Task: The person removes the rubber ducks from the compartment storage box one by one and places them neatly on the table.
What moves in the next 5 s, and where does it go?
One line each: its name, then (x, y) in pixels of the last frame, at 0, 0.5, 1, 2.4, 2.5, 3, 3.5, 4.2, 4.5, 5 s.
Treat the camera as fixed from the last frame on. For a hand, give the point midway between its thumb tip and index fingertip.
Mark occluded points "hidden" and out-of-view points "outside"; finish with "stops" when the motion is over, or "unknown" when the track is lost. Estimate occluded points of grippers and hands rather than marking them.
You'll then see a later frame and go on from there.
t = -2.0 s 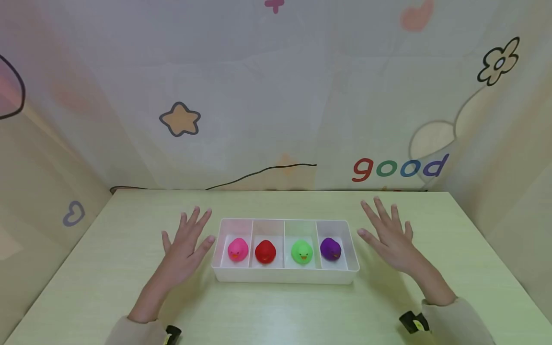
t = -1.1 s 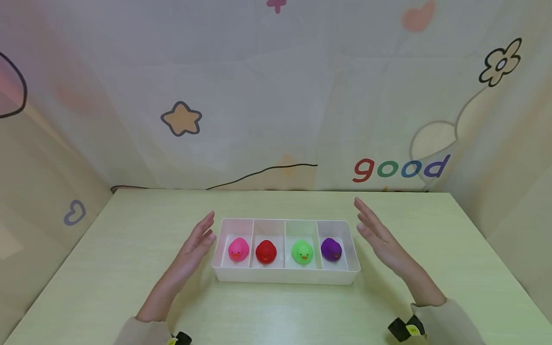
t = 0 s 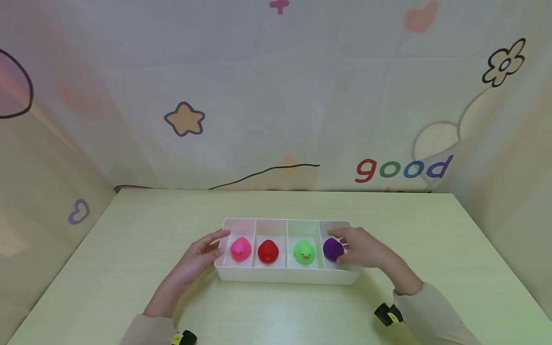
purple rubber duck: (333, 250) (331, 253) (331, 245) (375, 244) (376, 245) (377, 255) stops
right hand: (331, 242) (329, 252) (327, 243) (373, 238) (374, 241) (375, 251) (376, 252) (366, 240) (345, 237) (316, 237)

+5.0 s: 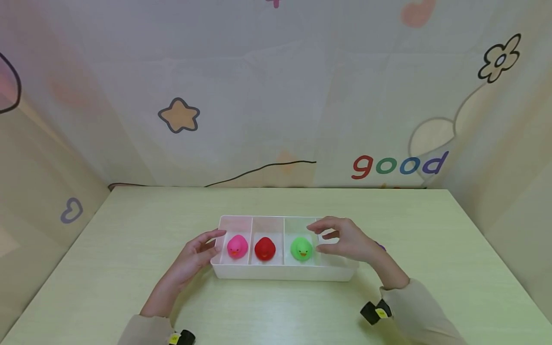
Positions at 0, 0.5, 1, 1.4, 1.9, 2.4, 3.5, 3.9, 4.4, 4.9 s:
green rubber duck: (301, 249) (301, 249) (300, 250) (298, 251) (308, 239) (336, 229) (397, 241) (399, 253) stops
right hand: (313, 234) (301, 242) (302, 247) (299, 246) (310, 236) (337, 227) (392, 237) (393, 247) stops

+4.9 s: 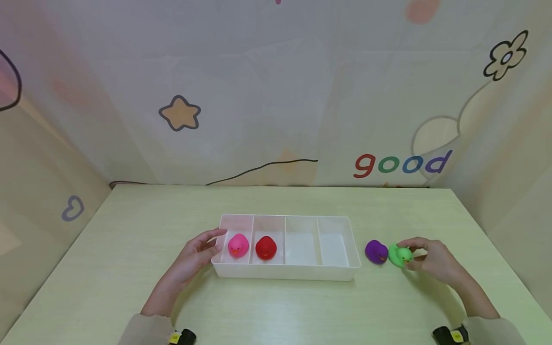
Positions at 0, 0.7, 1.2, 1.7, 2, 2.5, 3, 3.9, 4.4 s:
red rubber duck: (266, 248) (266, 248) (266, 248) (266, 248) (266, 248) (264, 249) (264, 244) (358, 223) (412, 229)
right hand: (395, 251) (359, 231) (304, 224) (269, 231) (266, 235) (266, 245) (264, 243) (356, 220) (409, 226)

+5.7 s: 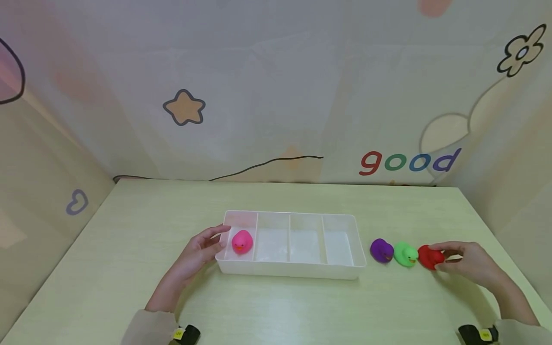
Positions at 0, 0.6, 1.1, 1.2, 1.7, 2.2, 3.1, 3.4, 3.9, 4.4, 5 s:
pink rubber duck: (242, 241) (242, 241) (242, 241) (242, 241) (242, 241) (242, 241) (238, 241) (238, 245) (246, 229) (316, 223) (407, 232)
right hand: (423, 253) (413, 232) (344, 219) (327, 219) (260, 224) (242, 234) (246, 242) (246, 242) (248, 227) (316, 220) (401, 227)

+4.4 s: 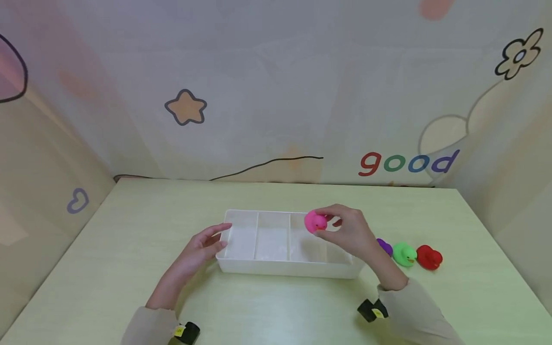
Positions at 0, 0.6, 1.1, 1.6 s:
pink rubber duck: (316, 222) (406, 233) (453, 244) (456, 259)
right hand: (316, 220) (400, 228) (440, 238) (443, 252)

